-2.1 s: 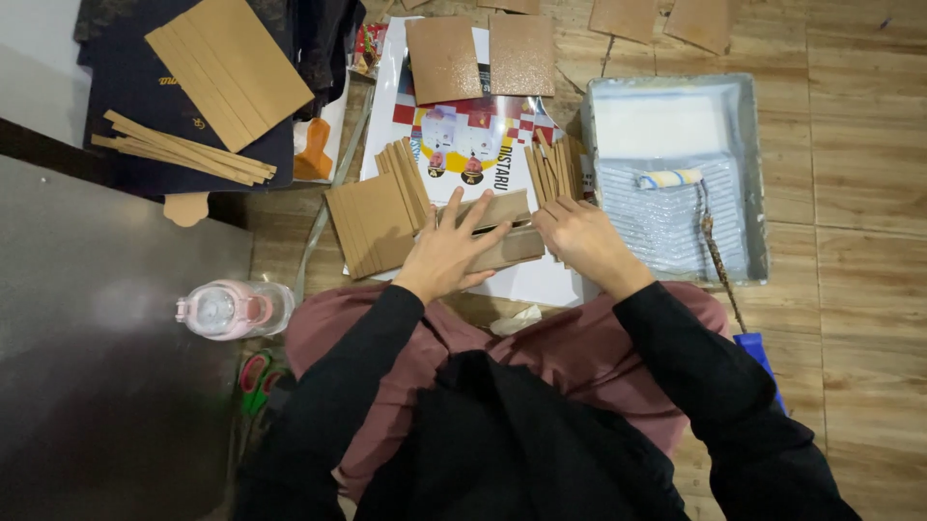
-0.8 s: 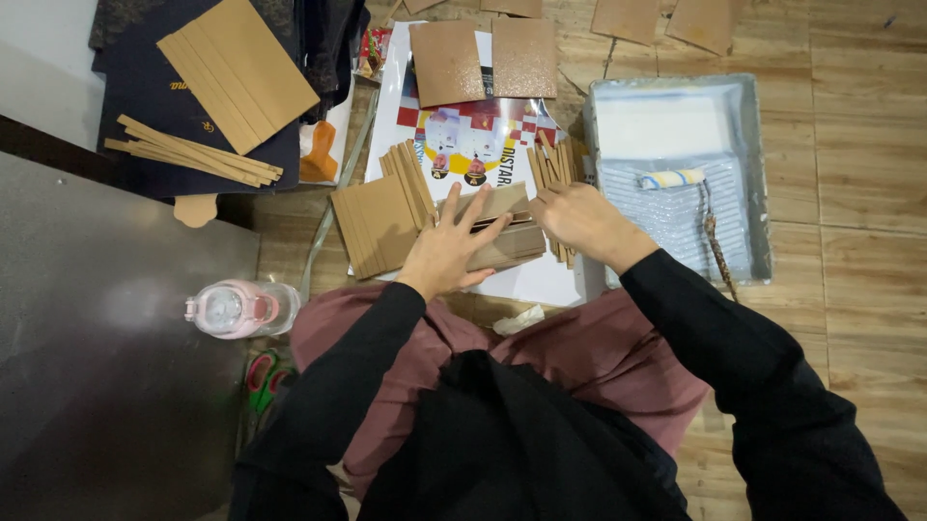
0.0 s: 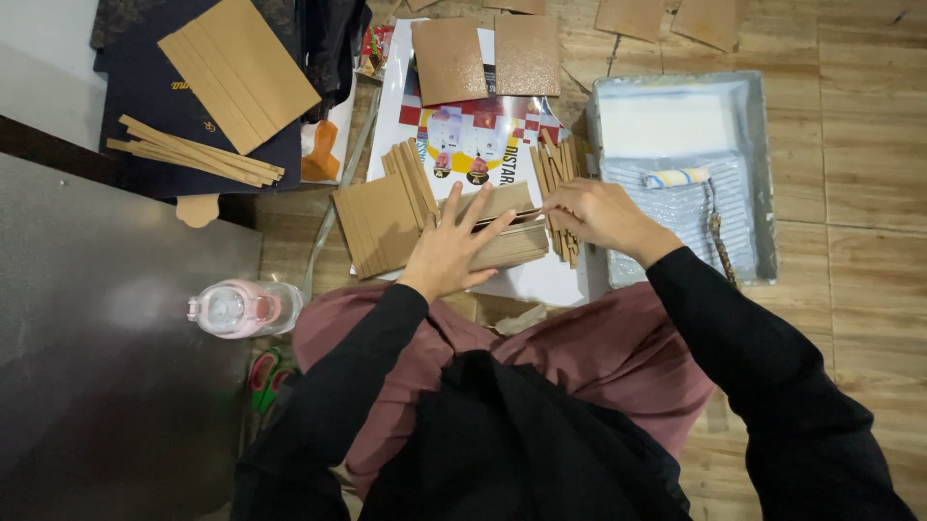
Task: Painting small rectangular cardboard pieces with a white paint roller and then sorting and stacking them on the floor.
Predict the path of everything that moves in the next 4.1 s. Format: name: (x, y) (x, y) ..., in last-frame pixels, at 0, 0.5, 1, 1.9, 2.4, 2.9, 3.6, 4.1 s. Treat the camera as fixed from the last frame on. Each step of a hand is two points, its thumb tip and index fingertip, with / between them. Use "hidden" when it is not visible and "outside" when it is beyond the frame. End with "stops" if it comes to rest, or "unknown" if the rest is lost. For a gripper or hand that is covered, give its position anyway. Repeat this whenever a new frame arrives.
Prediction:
thick stack of small cardboard pieces: (500, 227) (499, 227) (499, 228) (499, 230) (499, 228) (501, 235) (501, 249) (502, 250)
thin bunch of cardboard pieces: (514, 217) (512, 219) (513, 217) (529, 222) (616, 187) (546, 276) hidden hidden
right hand: (552, 211)/(554, 212) (549, 217)/(554, 218) (545, 218)/(555, 216) (565, 216)/(560, 212) (706, 163)/(686, 158) (627, 268)/(607, 259) (521, 286)/(530, 237) (518, 280)/(529, 192)

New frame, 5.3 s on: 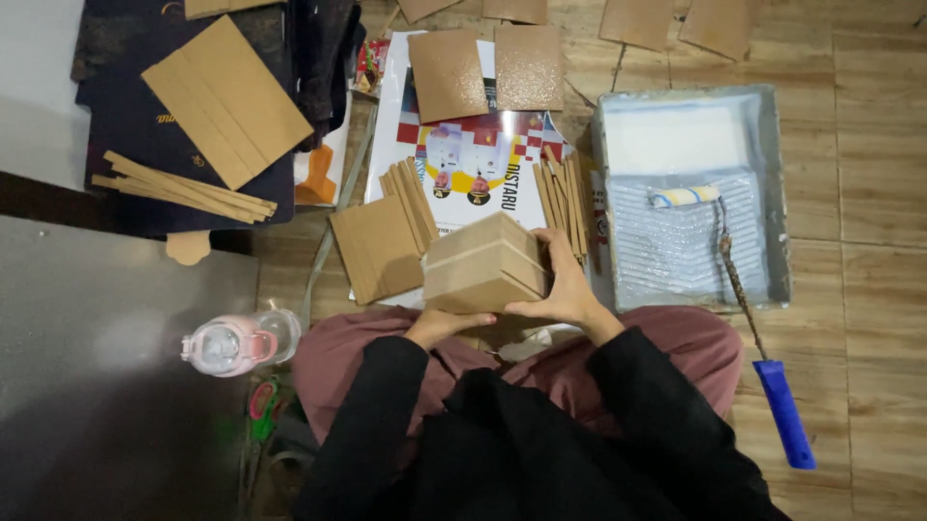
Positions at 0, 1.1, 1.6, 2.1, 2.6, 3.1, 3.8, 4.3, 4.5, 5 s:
thick stack of small cardboard pieces: (485, 265) (504, 261) (504, 270) (514, 268) (505, 282) (513, 284) (508, 276) stops
left hand: (504, 319)/(477, 290) (472, 313)/(472, 294) (486, 292)/(463, 273) (497, 320)/(462, 240) (487, 320)/(465, 254) (527, 338)/(524, 255) (519, 308)/(519, 241) (499, 281)/(518, 242) (498, 279)/(517, 241) (495, 270)/(510, 238)
right hand: (504, 313)/(528, 233) (483, 293)/(519, 216) (500, 285)/(552, 225) (525, 312)/(529, 270) (525, 318)/(529, 236) (532, 327)/(539, 238) (536, 305)/(533, 279) (538, 307)/(535, 280) (537, 307)/(534, 280) (538, 297)/(534, 270)

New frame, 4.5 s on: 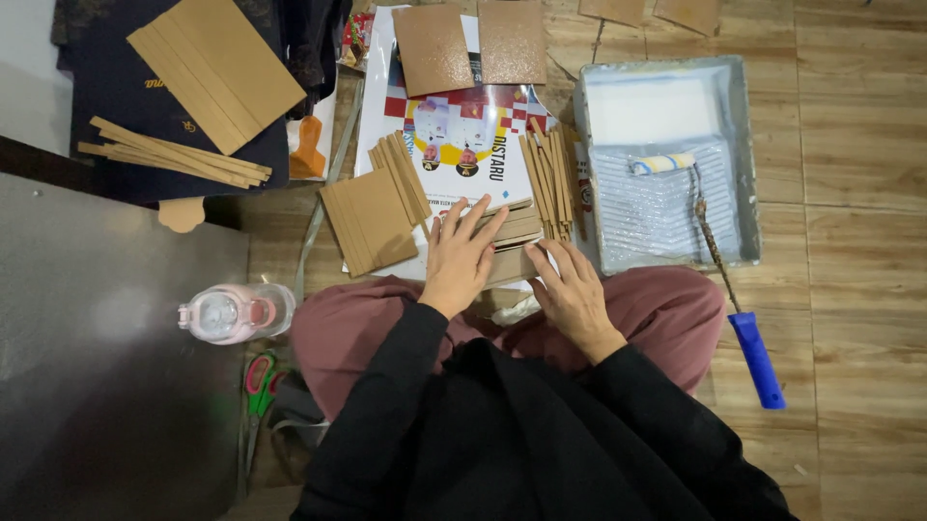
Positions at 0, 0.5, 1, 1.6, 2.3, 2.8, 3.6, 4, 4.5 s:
thick stack of small cardboard pieces: (500, 245) (496, 244) (497, 244) (497, 246) (495, 249) (494, 247) (492, 254) (500, 253) (502, 263)
thin bunch of cardboard pieces: hidden hidden (500, 241) (499, 241) (499, 244) (593, 187) (484, 214) hidden hidden
left hand: (491, 247)/(509, 208) (488, 238)/(501, 205) (508, 252)/(502, 205) (506, 255)/(496, 205) (505, 255)/(489, 205) (507, 254)/(479, 198) (503, 253)/(470, 200) (506, 253)/(449, 191) (494, 323)/(447, 217)
right hand: (530, 273)/(526, 245) (530, 263)/(526, 235) (521, 237)/(525, 232) (521, 242)/(524, 233) (527, 242)/(531, 233) (654, 160)/(650, 143) (516, 207)/(509, 198) (558, 223)/(540, 205) (518, 301)/(534, 207)

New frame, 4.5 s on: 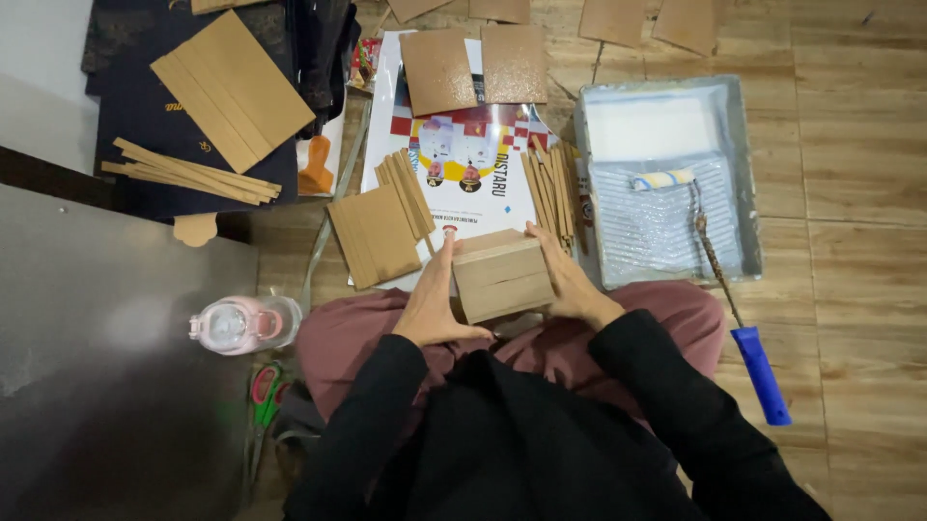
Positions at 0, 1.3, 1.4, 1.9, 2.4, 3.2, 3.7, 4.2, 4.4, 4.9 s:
thick stack of small cardboard pieces: (501, 275) (504, 262) (507, 263) (506, 258) (508, 254) (505, 246) (505, 250) (494, 259) (490, 267) (473, 263)
left hand: (493, 334)/(448, 230) (496, 300)/(459, 226) (501, 301)/(457, 222) (515, 310)/(460, 208) (520, 276)/(506, 212) (514, 264)/(503, 203) (516, 288)/(503, 206) (490, 300)/(486, 218) (474, 311)/(459, 233) (459, 302)/(445, 226)
right hand: (516, 313)/(533, 221) (518, 290)/(529, 213) (517, 292)/(531, 212) (511, 290)/(528, 211) (518, 293)/(546, 216) (546, 280)/(539, 271) (539, 270)/(571, 224) (529, 298)/(528, 230) (512, 306)/(516, 234) (490, 304)/(497, 228)

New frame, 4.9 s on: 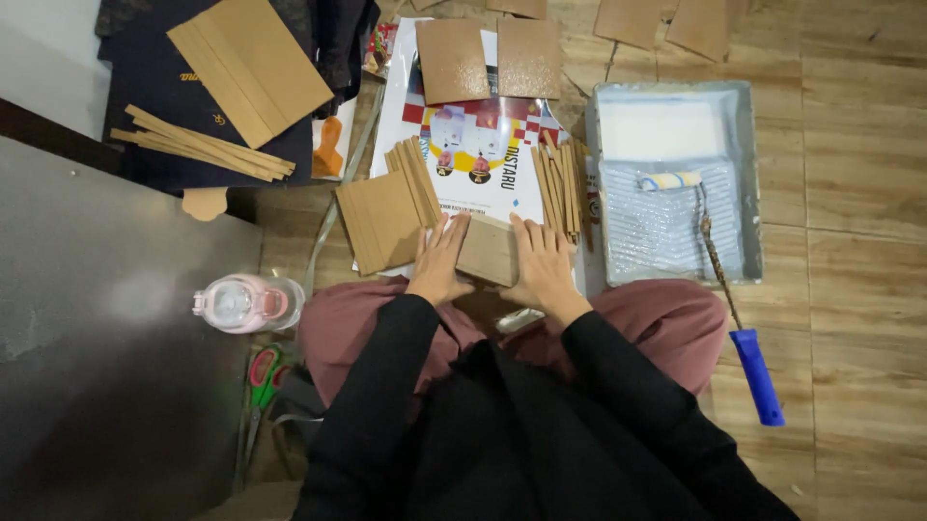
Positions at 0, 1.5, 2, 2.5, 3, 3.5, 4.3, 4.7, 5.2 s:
thick stack of small cardboard pieces: (488, 250) (487, 195) (456, 191) stops
left hand: (471, 290)/(462, 212) (466, 288)/(439, 237) (466, 293)/(452, 248) (464, 292)/(454, 254) (459, 326)/(450, 288) outside outside outside outside
right hand: (504, 292)/(515, 216) (492, 196)/(531, 172) (509, 244)/(493, 225) (517, 217)/(500, 206) (497, 241)/(481, 229) (299, 382)/(252, 383) outside outside outside

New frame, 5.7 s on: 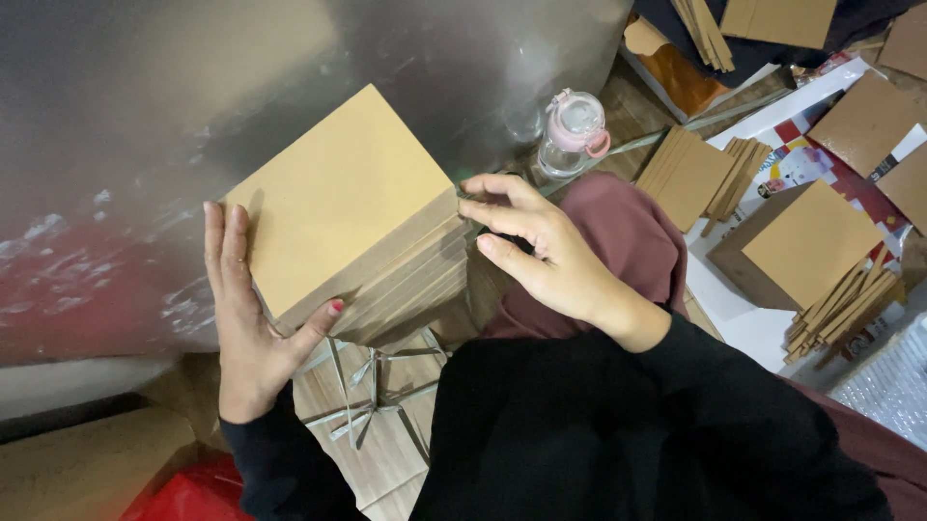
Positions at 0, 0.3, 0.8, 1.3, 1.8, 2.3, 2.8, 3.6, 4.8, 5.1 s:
thick stack of small cardboard pieces: (804, 245) (804, 245) (804, 245) (804, 245) (804, 245) (804, 245) (804, 245) (804, 245) (813, 304) (811, 304)
stack of larger cardboard sheets: (338, 205) (342, 209) (334, 212) (337, 212) (329, 193) (322, 206) (328, 232) hidden hidden hidden
left hand: (346, 305)/(237, 209) (350, 311)/(246, 211) (349, 312)/(242, 215) (344, 309)/(245, 213) (322, 289)/(234, 212) (231, 258)/(194, 210) (286, 328)/(217, 255) (719, 309)/(747, 267) (768, 310)/(738, 286) (748, 310)/(725, 292)
right hand: (482, 243)/(454, 210) (484, 246)/(459, 216) (479, 262)/(460, 215) (479, 278)/(462, 223) (485, 271)/(466, 221) (428, 260)/(430, 186) (444, 250)/(428, 186) (829, 340)/(859, 332) outside outside

